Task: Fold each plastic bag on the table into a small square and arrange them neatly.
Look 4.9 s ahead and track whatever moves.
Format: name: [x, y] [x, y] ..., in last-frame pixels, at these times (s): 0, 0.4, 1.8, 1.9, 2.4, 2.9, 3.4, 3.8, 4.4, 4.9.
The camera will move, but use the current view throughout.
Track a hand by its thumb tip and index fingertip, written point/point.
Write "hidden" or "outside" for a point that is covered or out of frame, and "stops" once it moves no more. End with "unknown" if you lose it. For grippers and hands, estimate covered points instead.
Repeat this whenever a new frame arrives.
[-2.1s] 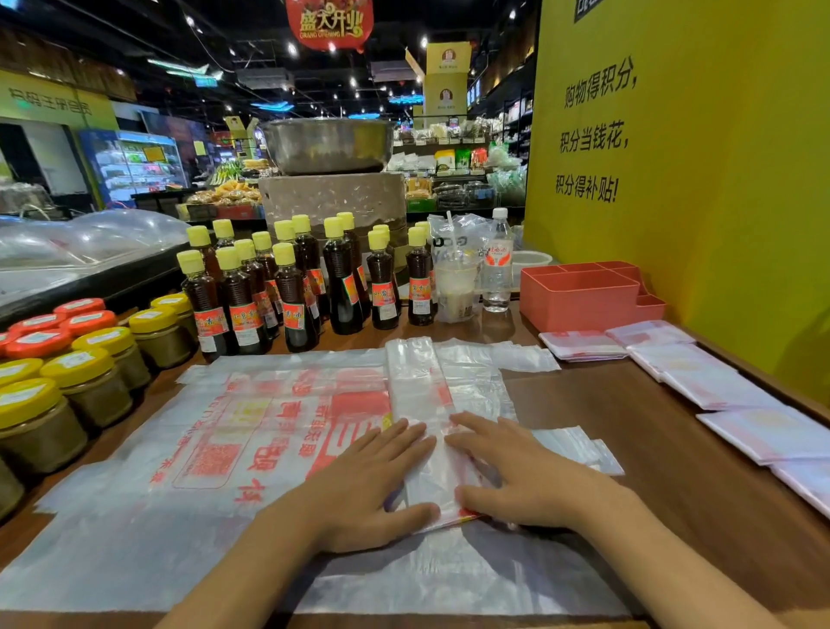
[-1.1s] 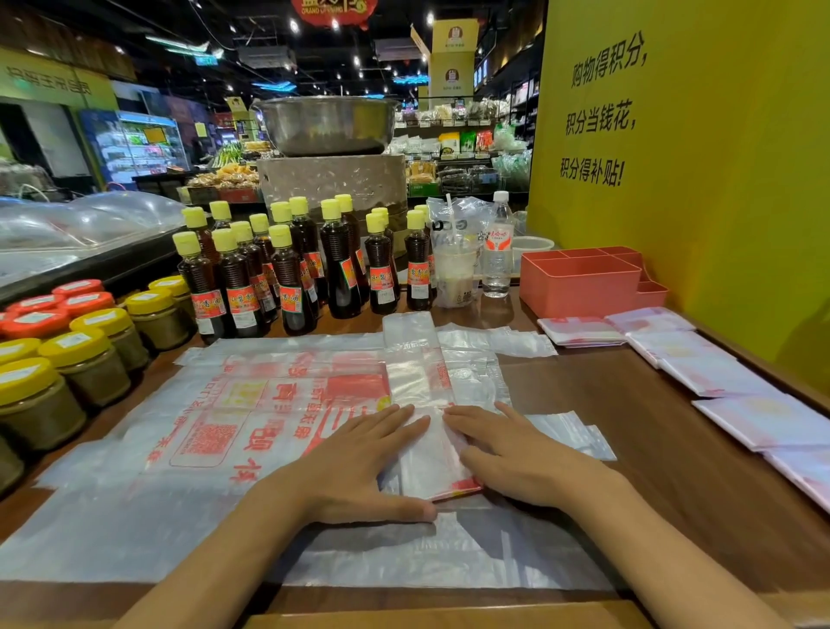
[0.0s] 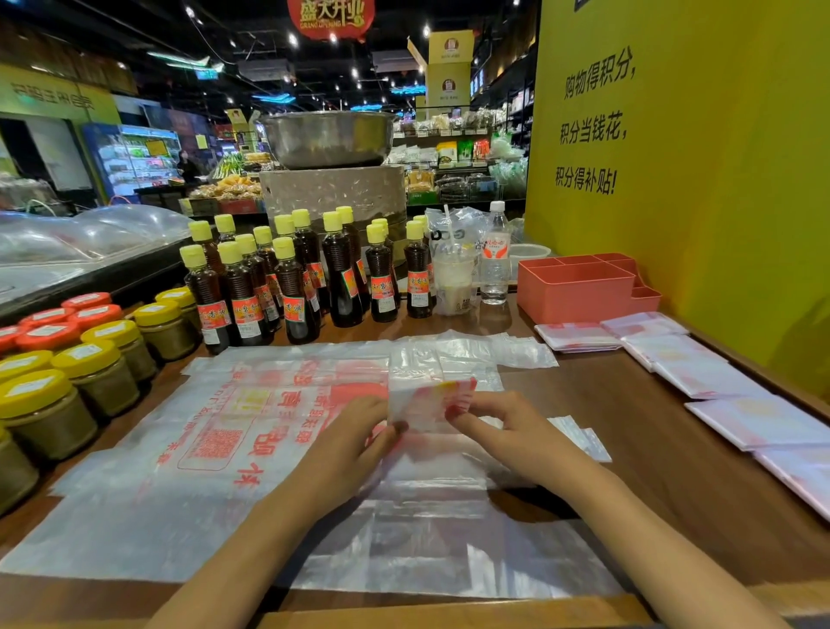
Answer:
white plastic bag with red print: [429, 396] [429, 402] [425, 430] [427, 432] [429, 447] [435, 444] [443, 434] [436, 415] [426, 418] [435, 457]
left hand: [400, 424]/[416, 417] [408, 415]/[410, 418] [417, 444]/[413, 412] [424, 452]/[420, 416] [428, 462]/[425, 409] [444, 483]/[429, 408] [442, 449]/[438, 418] [425, 437]/[426, 423] [427, 430]/[393, 356] [433, 458]/[424, 404]
right hand: [447, 408]/[432, 411] [447, 408]/[440, 405] [439, 435]/[439, 407] [443, 440]/[440, 398] [439, 443]/[433, 404] [449, 424]/[437, 400] [470, 426]/[440, 410] [453, 416]/[439, 415] [455, 414]/[437, 388] [446, 438]/[434, 403]

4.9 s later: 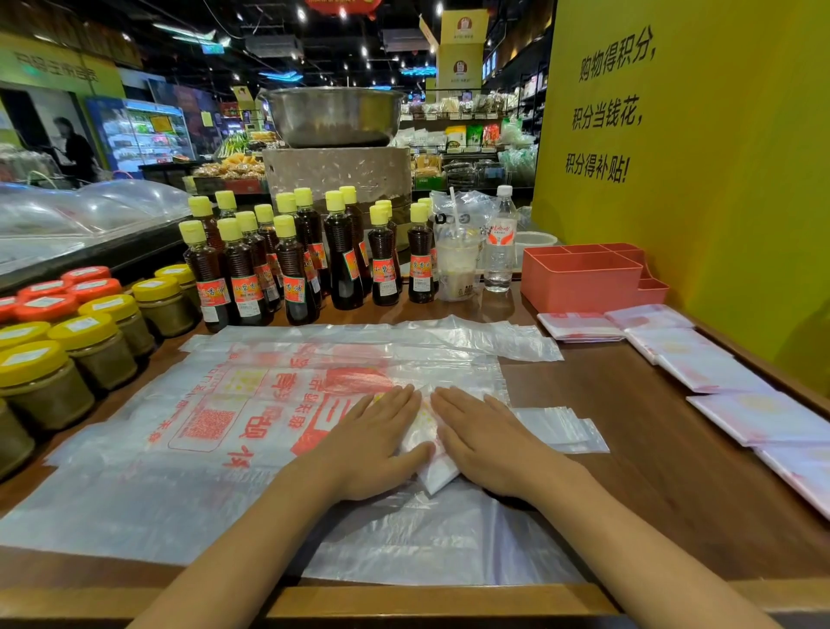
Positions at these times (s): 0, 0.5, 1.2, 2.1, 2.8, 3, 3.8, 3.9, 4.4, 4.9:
white plastic bag with red print: [431, 441] [430, 437] [443, 393] [581, 382] [604, 362] [604, 355] [609, 350] [611, 351] [605, 355] [605, 355]
white plastic bag with red print: [279, 423] [279, 423] [279, 423] [279, 423] [279, 423] [279, 423] [279, 423] [279, 423] [302, 423] [359, 422]
left hand: [429, 442]/[422, 389] [431, 442]/[423, 390] [423, 434]/[418, 380] [574, 425]/[569, 388] [560, 421]/[553, 384] [559, 421]/[553, 384] [554, 411]/[547, 386] [545, 400]/[537, 375] [304, 483]/[290, 424] [371, 541]/[366, 451]
right hand: [442, 423]/[432, 387] [440, 420]/[434, 388] [468, 397]/[465, 375] [643, 405]/[623, 397] [591, 391]/[590, 369] [588, 384]/[591, 360] [595, 380]/[592, 351] [594, 385]/[587, 353] [369, 495]/[375, 450] [478, 467]/[479, 438]

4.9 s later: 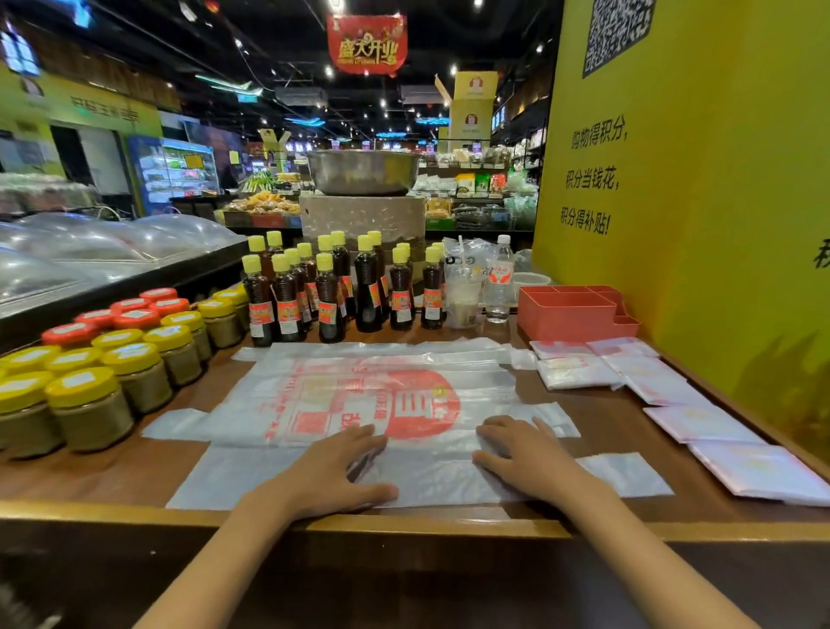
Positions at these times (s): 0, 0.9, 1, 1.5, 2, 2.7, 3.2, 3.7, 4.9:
white plastic bag with red print: [379, 421] [396, 419] [394, 416] [386, 421] [384, 418] [395, 418] [390, 414] [393, 407] [376, 419]
left hand: [395, 490]/[390, 433] [335, 484]/[344, 437] [312, 465]/[331, 436] [299, 425]/[302, 418] [366, 440]/[369, 402] [339, 459]/[318, 416] [345, 460]/[341, 432] [310, 437]/[323, 432] [360, 410]/[366, 380]
right hand: [474, 447]/[475, 429] [483, 436]/[486, 446] [478, 439]/[484, 442] [502, 429]/[498, 420] [401, 431]/[389, 401] [500, 415]/[531, 395] [453, 444]/[445, 429] [456, 444]/[460, 433] [381, 412]/[385, 379]

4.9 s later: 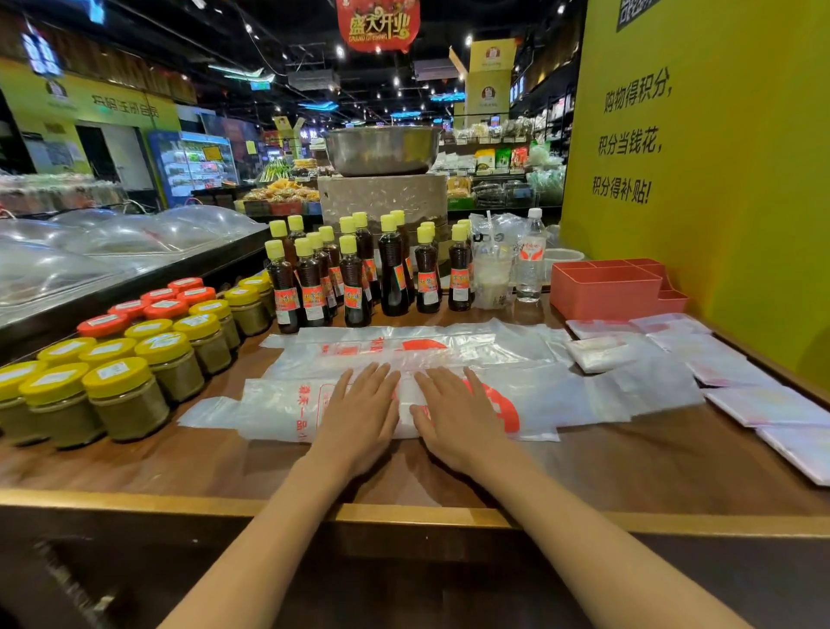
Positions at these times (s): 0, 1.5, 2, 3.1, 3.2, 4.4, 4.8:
white plastic bag with red print: [409, 405] [426, 413] [416, 427] [401, 437] [400, 448] [379, 427] [389, 423]
left hand: [395, 396]/[399, 365] [369, 432]/[351, 388] [367, 461]/[359, 401] [338, 446]/[359, 426] [333, 458]/[348, 450] [345, 427]/[337, 394] [301, 428]/[287, 397]
right hand: [416, 398]/[418, 363] [515, 410]/[515, 380] [475, 444]/[476, 405] [463, 446]/[459, 447] [476, 455]/[467, 453] [412, 417]/[417, 388] [515, 401]/[525, 379]

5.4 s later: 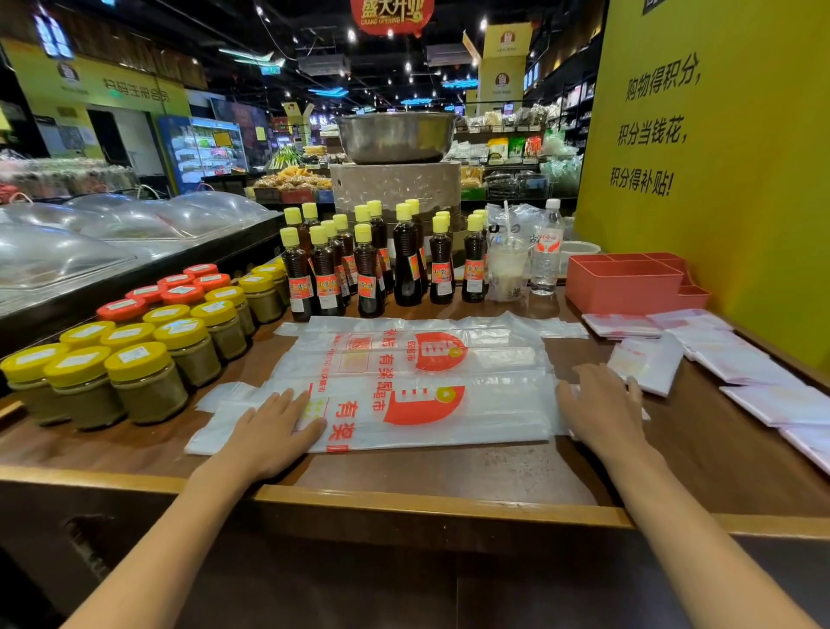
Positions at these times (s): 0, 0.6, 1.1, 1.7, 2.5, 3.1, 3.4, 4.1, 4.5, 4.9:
white plastic bag with red print: [405, 412] [424, 434] [430, 427] [437, 391] [451, 391] [476, 391] [478, 392] [481, 385] stops
left hand: [325, 418]/[309, 386] [357, 434]/[343, 389] [359, 411]/[337, 362] [386, 383]/[369, 337] [410, 383]/[426, 363] [444, 420]/[462, 384] [452, 433]/[468, 414] [479, 421]/[481, 406] [460, 404]/[474, 399] [469, 414]/[451, 401]
right hand: [561, 379]/[566, 373] [444, 428]/[457, 412] [454, 432]/[468, 419] [467, 395]/[475, 381] [474, 404]/[465, 393] [500, 417]/[484, 389] [507, 430]/[481, 420] [511, 408]/[518, 386] [503, 412]/[495, 411] [507, 422]/[512, 413]

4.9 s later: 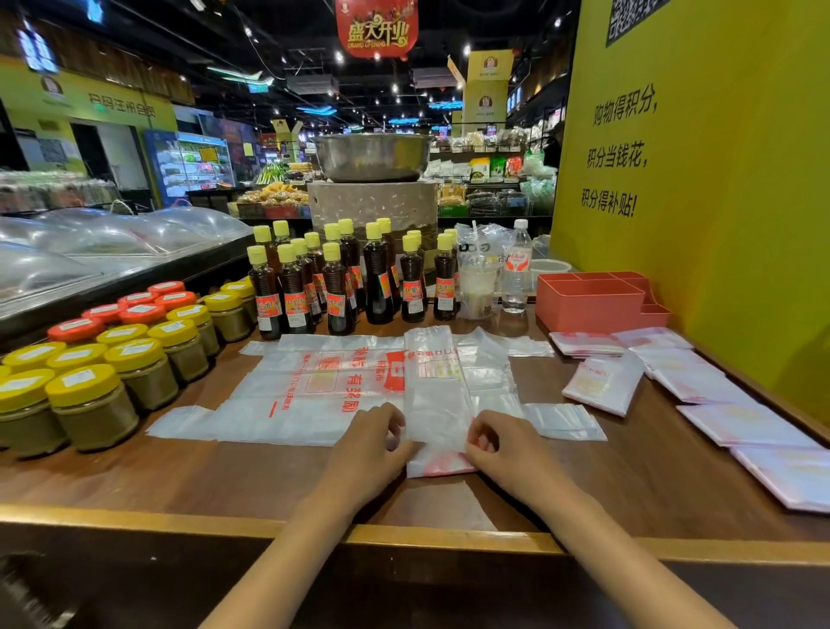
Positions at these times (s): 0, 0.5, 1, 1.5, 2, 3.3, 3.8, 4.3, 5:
white plastic bag with red print: [436, 405] [437, 402] [442, 404] [435, 403] [439, 402] [438, 380] [441, 393] [440, 404] [446, 420]
left hand: [425, 437]/[408, 424] [433, 448]/[416, 405] [434, 451]/[430, 409] [435, 448]/[428, 405] [436, 470]/[428, 400] [413, 398]/[413, 416] [420, 404]/[410, 419] [425, 409]/[421, 388] [443, 419]/[435, 369]
right hand: [463, 445]/[468, 436] [453, 430]/[435, 421] [436, 396]/[431, 371] [448, 430]/[449, 396] [451, 419]/[448, 392] [458, 396]/[459, 390] [463, 396]/[470, 382] [459, 408]/[462, 385] [471, 411]/[459, 396]

